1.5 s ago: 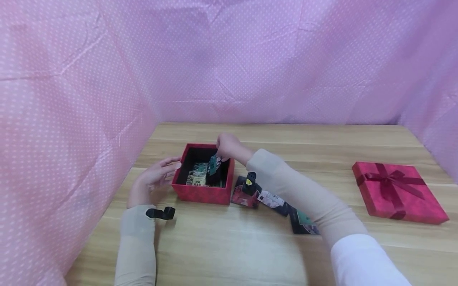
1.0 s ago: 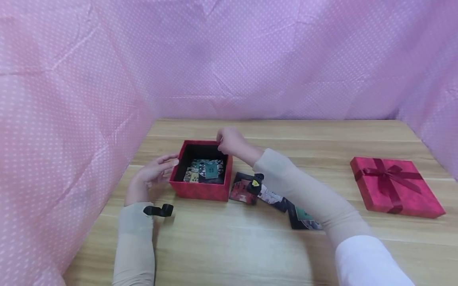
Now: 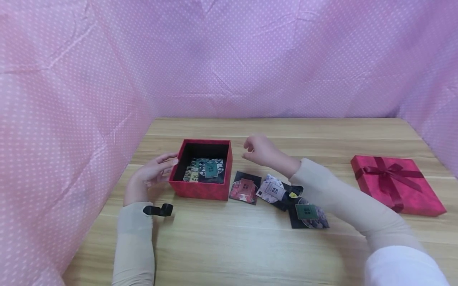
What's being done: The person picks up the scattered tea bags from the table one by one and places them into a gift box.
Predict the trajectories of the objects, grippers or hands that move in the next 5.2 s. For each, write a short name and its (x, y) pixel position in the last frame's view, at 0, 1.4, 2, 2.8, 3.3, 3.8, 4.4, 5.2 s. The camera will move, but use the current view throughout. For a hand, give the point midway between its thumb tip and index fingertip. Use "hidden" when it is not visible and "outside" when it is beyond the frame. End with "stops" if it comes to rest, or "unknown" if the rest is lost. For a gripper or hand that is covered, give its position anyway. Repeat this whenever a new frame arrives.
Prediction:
black tea bag with green label: (308, 214) (307, 213) (306, 213) (307, 212) (303, 212) (302, 207) (297, 199) (282, 187)
right hand: (243, 152) (299, 204) (302, 212) (304, 212) (305, 214) (303, 208) (299, 200) (287, 189)

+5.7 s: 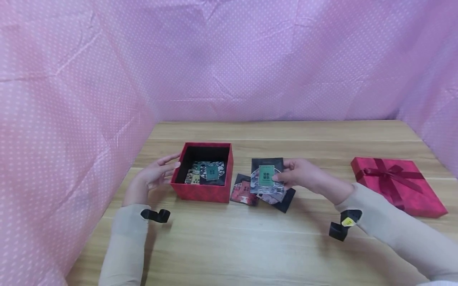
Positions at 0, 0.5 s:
black tea bag with green label: (268, 176) (253, 167)
right hand: (272, 177) (264, 171)

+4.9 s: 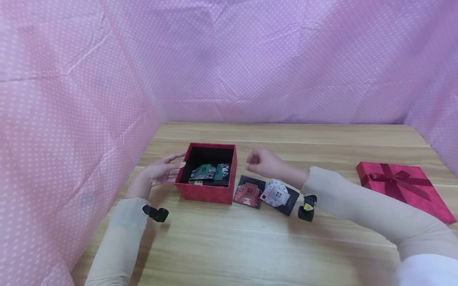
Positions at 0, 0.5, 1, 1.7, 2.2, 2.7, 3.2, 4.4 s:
white and black tea bag: (279, 196) (279, 196) (278, 197) (280, 195) (280, 195) (278, 185) (264, 174) (236, 153)
right hand: (245, 167) (271, 184) (280, 194) (281, 195) (282, 194) (280, 184) (266, 171) (237, 150)

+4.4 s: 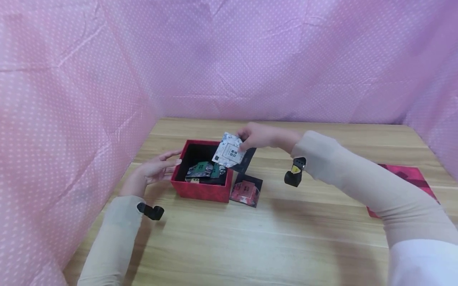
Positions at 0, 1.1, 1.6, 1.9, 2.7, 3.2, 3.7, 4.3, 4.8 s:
white and black tea bag: (234, 153) (206, 165) (205, 171) (206, 175) (212, 176) stops
right hand: (235, 149) (210, 163) (207, 170) (208, 174) (212, 165) (222, 157) (238, 165) (248, 178) (249, 185)

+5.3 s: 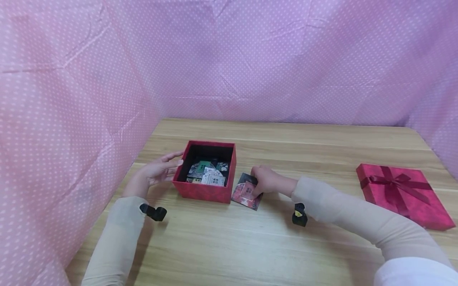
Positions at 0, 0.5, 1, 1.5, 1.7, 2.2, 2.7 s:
red and black tea bag: (248, 191) (249, 190) (252, 186) (256, 179) (257, 176) (256, 162) (243, 151)
right hand: (251, 190) (251, 187) (259, 183) (264, 174) (265, 169) (263, 155) (250, 143)

